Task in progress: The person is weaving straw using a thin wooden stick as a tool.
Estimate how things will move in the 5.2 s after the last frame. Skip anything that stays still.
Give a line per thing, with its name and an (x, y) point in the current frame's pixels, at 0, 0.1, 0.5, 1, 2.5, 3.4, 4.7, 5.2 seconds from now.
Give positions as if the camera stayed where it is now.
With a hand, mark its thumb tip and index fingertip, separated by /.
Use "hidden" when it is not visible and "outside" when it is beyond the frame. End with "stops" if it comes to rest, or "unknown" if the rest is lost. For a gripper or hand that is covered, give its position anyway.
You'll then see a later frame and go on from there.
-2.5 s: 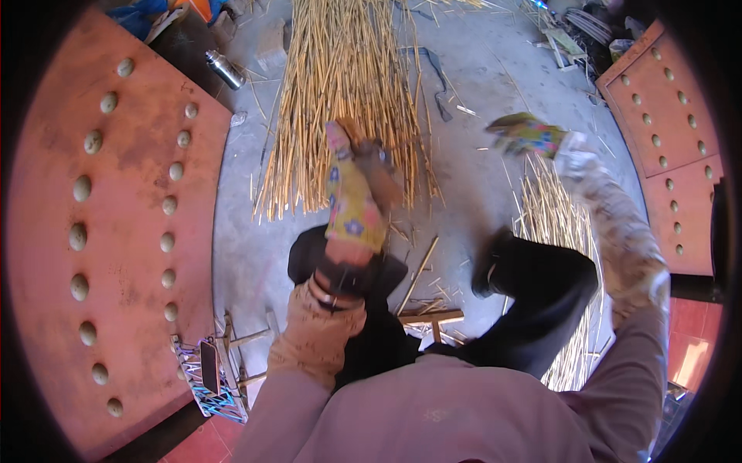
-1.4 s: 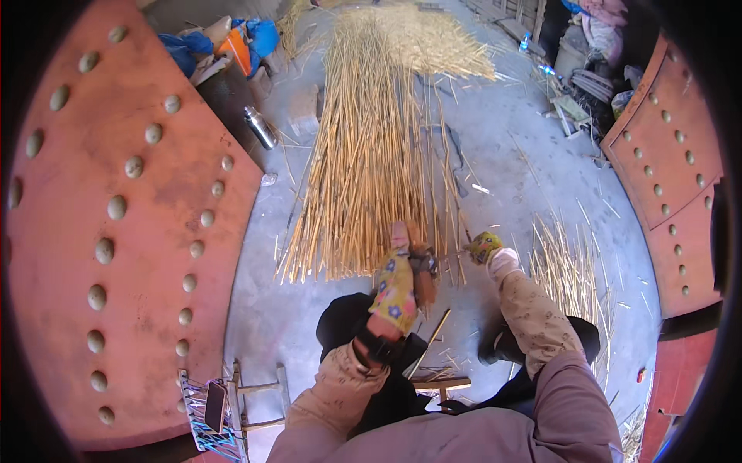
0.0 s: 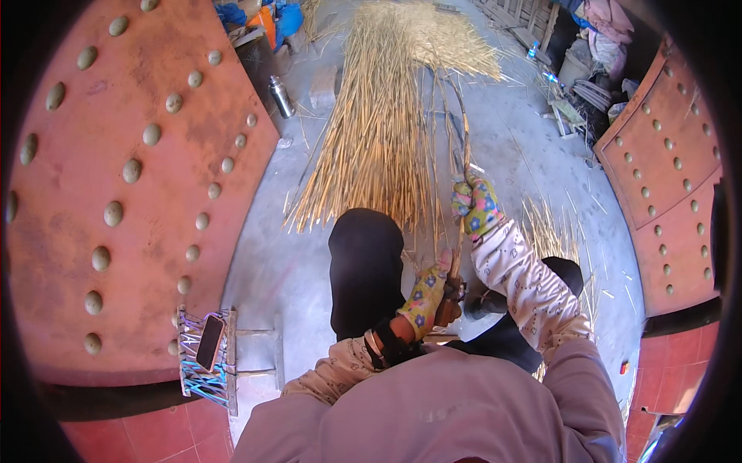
wooden reed-splitting tool with metal blade: (450, 295) (451, 293) (454, 305) (478, 240) (542, 228) hidden hidden (402, 35)
long dry reed stalk: (466, 156) (467, 153) (464, 148) (468, 170) (537, 178) (463, 339) (442, 304) (511, 242)
left hand: (442, 252)/(455, 282) (445, 253)/(456, 282) (443, 268)/(449, 290) (455, 211)/(465, 234) (527, 205)/(537, 223) (428, 90)/(423, 87) (328, 49)/(328, 47) (413, 19)/(415, 19)
right hand: (466, 170)/(457, 177) (468, 169)/(460, 176) (458, 163)/(451, 166) (502, 240)/(494, 242) (550, 362)/(532, 373) (493, 453)/(490, 451) (494, 435)/(492, 429) (538, 380)/(547, 371)

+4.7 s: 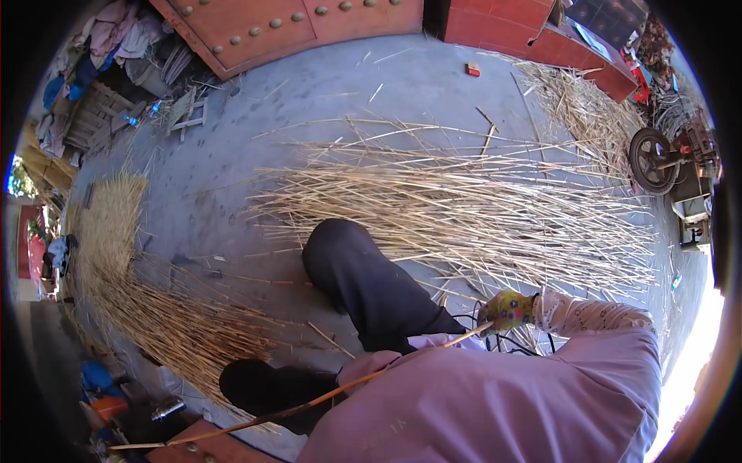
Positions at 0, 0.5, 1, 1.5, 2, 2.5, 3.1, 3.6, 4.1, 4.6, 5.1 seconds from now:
wooden reed-splitting tool with metal blade: hidden (112, 389) (240, 238) (262, 272) (256, 281) (254, 283) (222, 272) (220, 258) (244, 242) (155, 351) (180, 364)
long dry reed stalk: (319, 399) (290, 254) (172, 180) (206, 245) (205, 250) (225, 240) (267, 254) (277, 241) (224, 199) (245, 308) (240, 200)
left hand: (134, 422)/(132, 417) (98, 384)/(95, 374) (246, 270)/(259, 261) (214, 281)/(233, 272) (239, 280)/(253, 270) (222, 302)/(249, 271) (211, 289)/(225, 269) (211, 267)/(233, 253) (210, 257)/(241, 243) (153, 375)/(157, 356) (162, 373)/(174, 368)
right hand: (486, 333)/(481, 326) (420, 323)/(413, 309) (316, 273)/(315, 267) (329, 283)/(334, 284) (318, 291)/(320, 292) (310, 289)/(311, 293) (459, 286)/(454, 293) (449, 288)/(448, 296) (345, 254)/(349, 263) (492, 215)/(484, 215) (465, 151)/(456, 140)

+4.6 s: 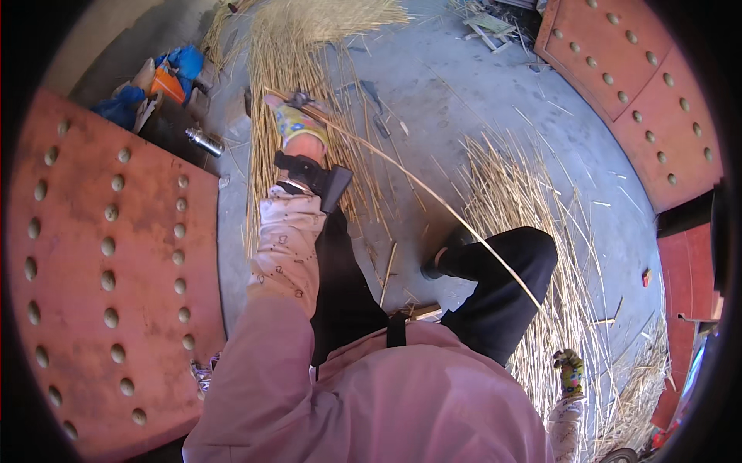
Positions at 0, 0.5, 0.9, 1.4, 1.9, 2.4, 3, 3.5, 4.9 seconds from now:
wooden reed-splitting tool with metal blade: (301, 102) (306, 136) (317, 158) (325, 175) (350, 209) (341, 286) (343, 277) (346, 224) (401, 149)
long dry reed stalk: (427, 189) (536, 151) hidden hidden hidden hidden hidden hidden hidden
long dry reed stalk: hidden hidden hidden (377, 134) (342, 142) (327, 162) (310, 188) (303, 152) (358, 122)
left hand: (270, 110)/(296, 106) (281, 119)/(296, 130) (294, 158)/(311, 165) (298, 171)/(326, 180) (336, 195)/(351, 213) (320, 260)/(351, 274) (331, 258)/(348, 270) (346, 228)/(354, 233) (370, 142)/(398, 143)
right hand: (564, 360)/(561, 354) (598, 311)/(602, 299) (440, 171)/(436, 171) (375, 183)/(375, 185) (374, 203)/(366, 206) (342, 160)/(335, 171) (329, 198)/(327, 214) (335, 151)/(329, 164) (460, 228)/(454, 220)

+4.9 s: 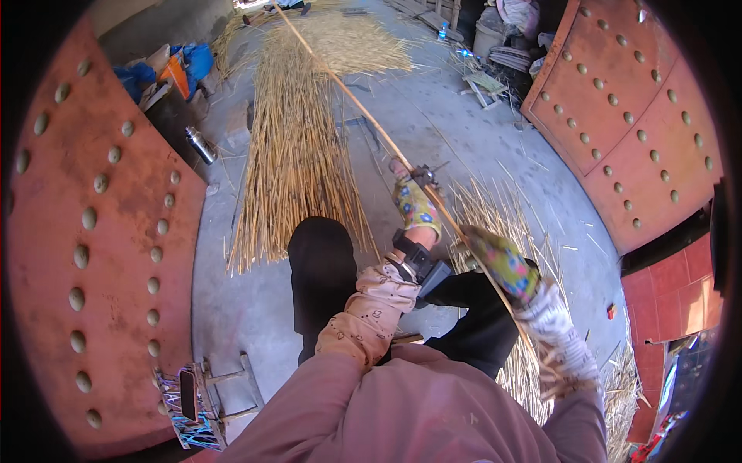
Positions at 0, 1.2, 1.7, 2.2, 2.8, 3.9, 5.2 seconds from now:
wooden reed-splitting tool with metal blade: (422, 177) (414, 201) (396, 193) (424, 195) (412, 171) (342, 195) (391, 296)
long dry reed stalk: (392, 147) (408, 197) (413, 222) (436, 225) (446, 226) hidden hidden
long dry reed stalk: hidden hidden hidden hidden hidden (392, 189) (462, 160)
left hand: (397, 167)/(419, 172) (388, 188)/(410, 199) (378, 182)/(398, 184) (406, 191)/(418, 189) (400, 167)/(411, 170) (332, 173)/(352, 190) (388, 260)/(409, 293)
right hand: (471, 246)/(463, 241) (507, 350)/(500, 344) (516, 385)/(506, 389) (485, 361)/(481, 352) (513, 348)/(503, 348) (411, 245)/(412, 239) (469, 115)/(464, 115)

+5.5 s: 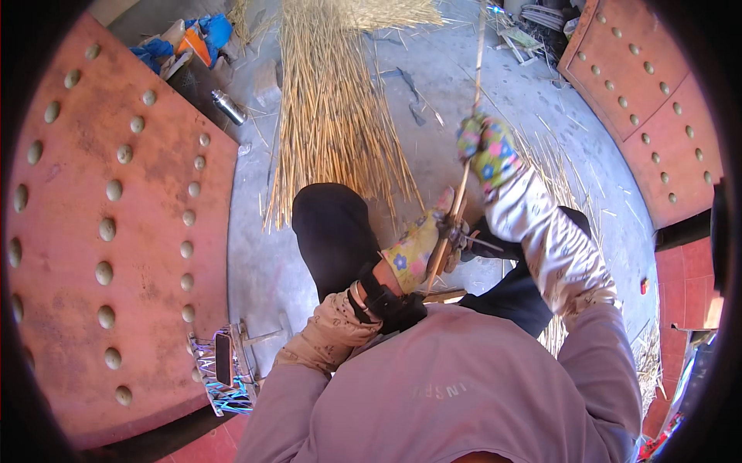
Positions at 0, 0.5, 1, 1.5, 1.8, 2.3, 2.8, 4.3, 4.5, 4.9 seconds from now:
wooden reed-splitting tool with metal blade: (451, 234) (443, 143) (411, 116) (367, 112) (463, 160) (433, 136) (360, 120) (421, 154) (434, 178) (451, 253)
long dry reed stalk: (477, 104) (410, 75) (399, 111) (388, 133) (450, 147) (464, 172) hidden hidden hidden hidden
long dry reed stalk: hidden hidden hidden hidden hidden hidden hidden (444, 81) (437, 107) (499, 133)
left hand: (452, 193)/(463, 235) (420, 117)/(445, 141) (391, 117)/(406, 114) (344, 105)/(371, 107) (433, 138)/(456, 150) (402, 120)/(426, 130) (334, 105)/(354, 118) (406, 131)/(420, 152) (422, 158)/(437, 170) (423, 220)/(457, 238)
right hand: (483, 107)/(479, 115) (473, 193)/(463, 187) (560, 299)/(553, 303) (545, 282)/(539, 284) (517, 234)/(502, 239) (539, 264)/(527, 261) (605, 282)/(602, 277) (461, 141)/(451, 137) (438, 167)/(426, 165) (497, 118)/(496, 130)

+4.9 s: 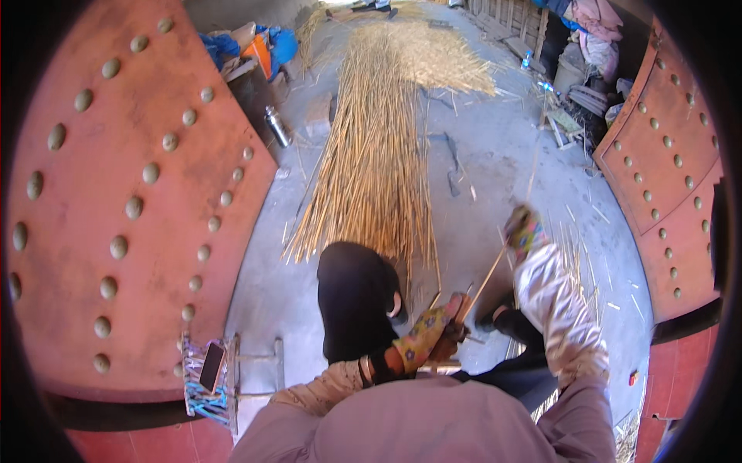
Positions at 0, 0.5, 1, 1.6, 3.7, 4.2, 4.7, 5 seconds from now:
wooden reed-splitting tool with metal blade: (453, 331) (439, 335) (460, 261) (465, 196) (401, 199) (392, 203) (453, 268) (458, 313)
long dry reed stalk: (519, 226) (522, 203) (466, 217) (485, 259) hidden hidden hidden hidden
long dry reed stalk: hidden hidden hidden hidden (426, 203) (417, 190) (483, 147) (529, 220)
left hand: (435, 298)/(461, 318) (444, 299)/(450, 328) (453, 225)/(464, 260) (443, 183)/(462, 193) (394, 191)/(407, 201) (378, 185)/(397, 201) (448, 236)/(453, 259) (470, 281)/(470, 312)
right hand: (520, 207)/(517, 219) (535, 168)/(521, 163) (510, 216)/(490, 210) (522, 391)/(521, 392) (494, 256)/(486, 252) (446, 283)/(445, 273) (468, 241)/(457, 240) (543, 209)/(533, 204)

